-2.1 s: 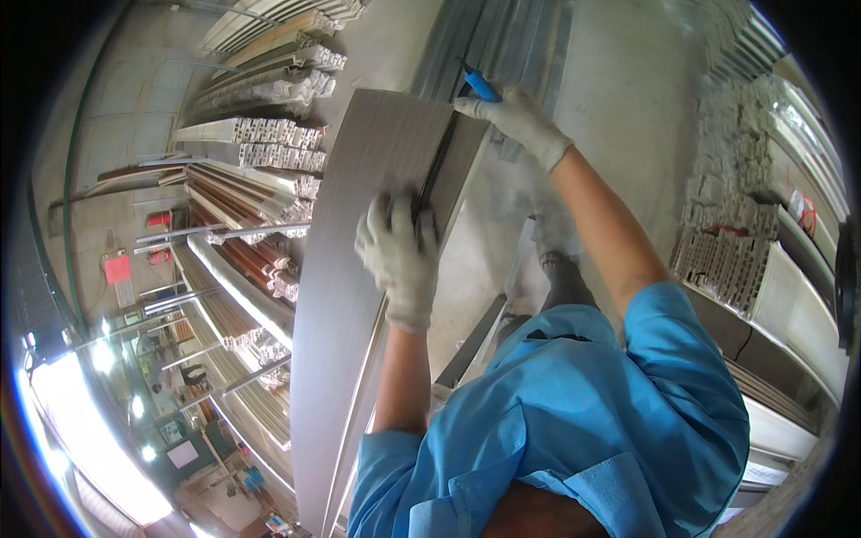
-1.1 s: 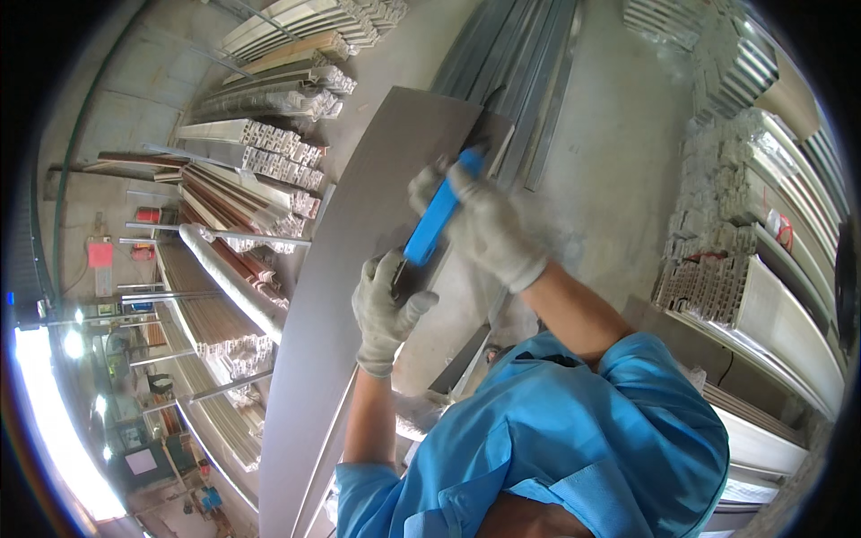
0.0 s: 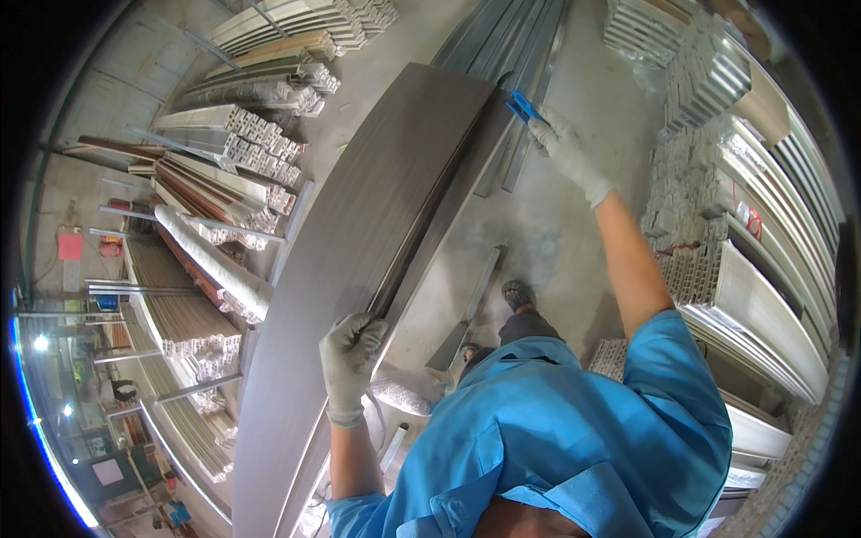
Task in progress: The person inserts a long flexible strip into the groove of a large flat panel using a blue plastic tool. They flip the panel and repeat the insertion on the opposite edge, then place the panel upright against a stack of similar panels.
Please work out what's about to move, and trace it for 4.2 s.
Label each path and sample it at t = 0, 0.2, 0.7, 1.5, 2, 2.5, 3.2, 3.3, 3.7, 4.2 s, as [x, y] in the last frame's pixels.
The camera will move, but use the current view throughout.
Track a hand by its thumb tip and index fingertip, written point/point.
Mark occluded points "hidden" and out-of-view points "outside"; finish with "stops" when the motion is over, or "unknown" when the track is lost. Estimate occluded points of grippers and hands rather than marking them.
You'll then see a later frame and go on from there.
blue utility knife: [525, 109] [523, 110] [514, 95] [504, 142] [511, 106] [449, 213] [444, 212] [442, 214] [446, 213] [388, 334]
long black flexible strip: [424, 222] [419, 224] [419, 228] [411, 244] [415, 249] [397, 333] [334, 409] [335, 404] [341, 407] [328, 438]
left hand: [377, 324]/[377, 324] [379, 326]/[370, 325] [385, 321]/[376, 322] [390, 316]/[376, 318] [396, 321]/[384, 319] [404, 364]/[425, 358] [318, 484]/[314, 484] [310, 482]/[310, 483] [309, 477]/[304, 476] [320, 476]/[312, 477]
right hand: [525, 123]/[528, 109] [521, 120]/[524, 103] [517, 99]/[521, 90] [501, 156]/[508, 142] [512, 114]/[518, 99] [444, 222]/[450, 194] [444, 222]/[450, 192] [443, 224]/[450, 197] [448, 222]/[458, 203] [389, 348]/[400, 327]

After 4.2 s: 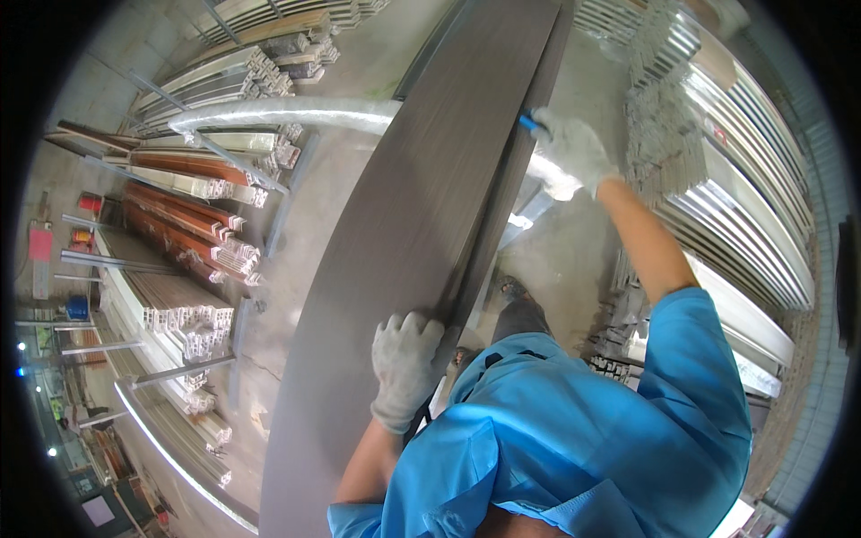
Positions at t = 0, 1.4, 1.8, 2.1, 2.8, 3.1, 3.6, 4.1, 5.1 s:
blue utility knife: [530, 124] [491, 223] [485, 232] [459, 293] [433, 399] [440, 384] [435, 390] [419, 392] [413, 380]
long black flexible strip: [474, 249] [394, 406] [395, 391] [392, 419] [364, 533] outside [361, 535] [376, 531] outside
left hand: [451, 335]/[436, 343] [360, 512]/[357, 507] [355, 506]/[351, 505] [368, 497]/[361, 498] outside outside outside outside outside
right hand: [536, 131]/[538, 120] [497, 232]/[487, 205] [491, 238]/[489, 215] [467, 305]/[471, 285] [437, 409]/[423, 382] [444, 395]/[432, 368] [434, 402]/[427, 370] [422, 402]/[414, 376] [413, 392]/[416, 362]

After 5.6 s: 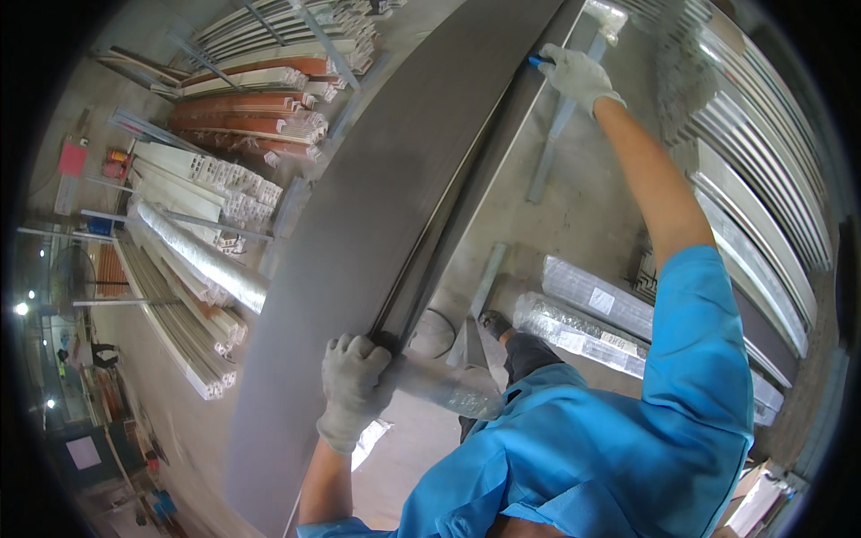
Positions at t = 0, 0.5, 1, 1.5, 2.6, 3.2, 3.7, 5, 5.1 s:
blue utility knife: [540, 62] [496, 151] [427, 264] [426, 261] [351, 429] [347, 430] [352, 432] [353, 448] [340, 470]
long black flexible strip: [441, 222] [429, 291] [396, 385] [365, 409] [329, 456] [328, 482] [329, 500] [302, 523] [297, 528]
left hand: [402, 359]/[390, 362] [420, 349]/[404, 351] [406, 344]/[420, 358] [343, 500]/[345, 497] [339, 469]/[330, 464] [335, 502]/[345, 495] outside [280, 524]/[283, 519] [281, 525]/[285, 520]
right hand: [542, 63]/[544, 53] [496, 152]/[499, 134] [431, 273]/[437, 245] [432, 275]/[435, 249] [359, 440]/[355, 417] [352, 441]/[351, 419] [351, 437]/[348, 419] [345, 452]/[353, 437] [339, 478]/[344, 465]

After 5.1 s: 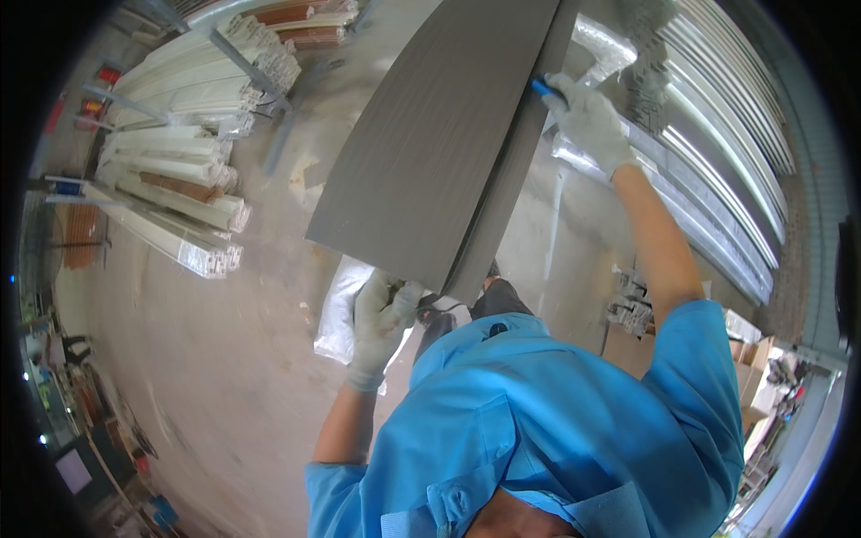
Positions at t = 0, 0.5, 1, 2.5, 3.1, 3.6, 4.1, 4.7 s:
blue utility knife: [546, 89] [480, 259] [515, 227] [563, 12] [548, 65] [478, 248] [460, 279] [481, 335]
long black flexible strip: [451, 273] [443, 282] [439, 288] [445, 286] [445, 285] [437, 288] [434, 279] [427, 310]
left hand: [415, 284]/[418, 277] [427, 269]/[425, 267] [443, 298]/[436, 288] [433, 323]/[425, 322] [435, 309]/[429, 303] [440, 300]/[430, 293] [431, 292]/[426, 284] [465, 372]/[462, 337]
right hand: [548, 96]/[550, 80] [489, 282]/[492, 246] [517, 243]/[522, 212] [565, 15]/[568, 15] [551, 68]/[555, 59] [487, 268]/[492, 244] [474, 309]/[487, 284] [490, 331]/[517, 273]

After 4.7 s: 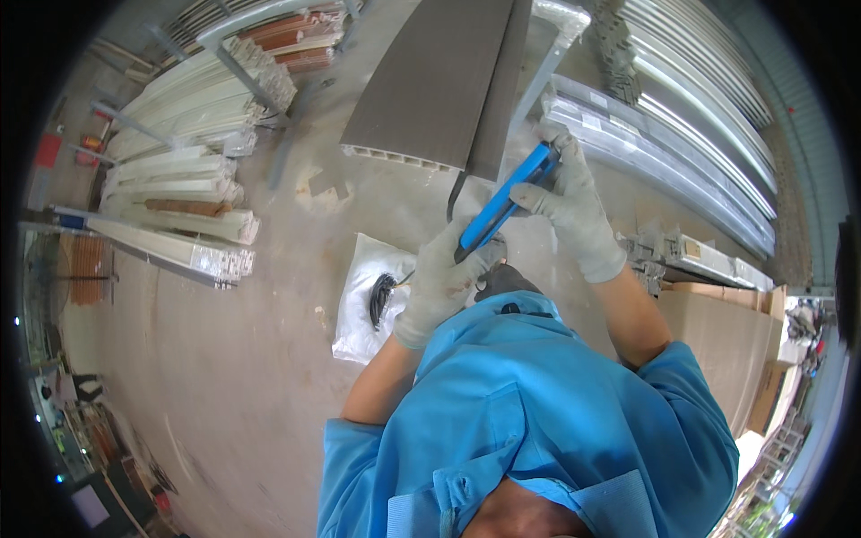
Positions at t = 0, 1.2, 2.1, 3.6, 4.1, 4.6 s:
blue utility knife: [507, 199] [507, 230] [482, 245] [560, 208] [623, 141] [788, 143]
long black flexible strip: [453, 196] [445, 211] [442, 230] [416, 216] [600, 164] [700, 121]
left hand: [499, 251]/[489, 225] [438, 242]/[447, 248] [429, 265]/[442, 280] [339, 280]/[360, 276] [563, 212]/[553, 224] [535, 142]/[528, 140]
right hand: [515, 186]/[526, 138] [526, 248]/[528, 232] [497, 257]/[495, 239] [555, 221]/[557, 216] [606, 147]/[596, 155] [793, 135]/[788, 129]

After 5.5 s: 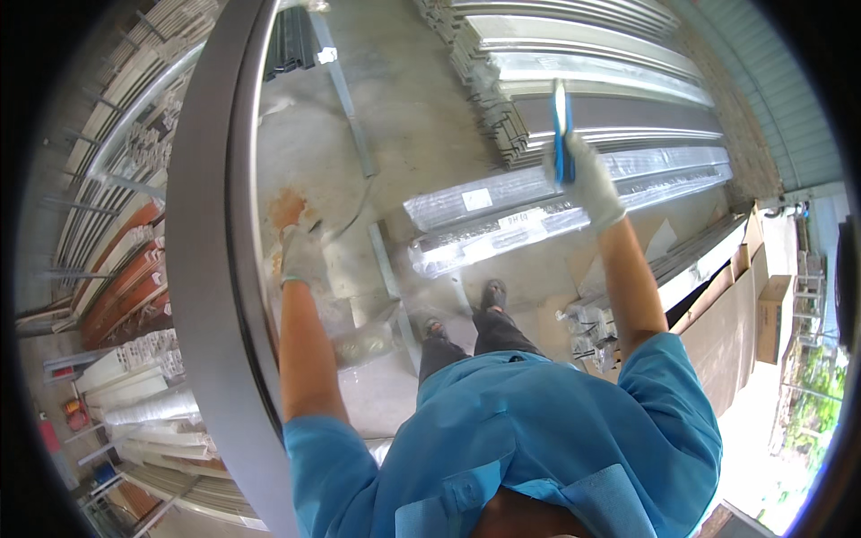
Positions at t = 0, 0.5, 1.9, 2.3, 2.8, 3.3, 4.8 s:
blue utility knife: [561, 134] [579, 204] [557, 175] [524, 136] [498, 79] [482, 29] outside
long black flexible strip: [352, 218] [373, 245] [352, 286] hidden hidden hidden hidden
long grey panel: [215, 229] [215, 229] [215, 229] [215, 229] [215, 229] [215, 229] [234, 84]
left hand: [316, 228]/[310, 227] [305, 248]/[299, 258] [246, 117]/[232, 111] [199, 87]/[184, 90] [197, 87]/[187, 97] unknown
right hand: [571, 128]/[555, 137] [578, 208]/[574, 211] [552, 187]/[550, 194] [526, 154]/[529, 153] [500, 102]/[500, 105] [475, 60]/[484, 67] [247, 90]/[252, 104]

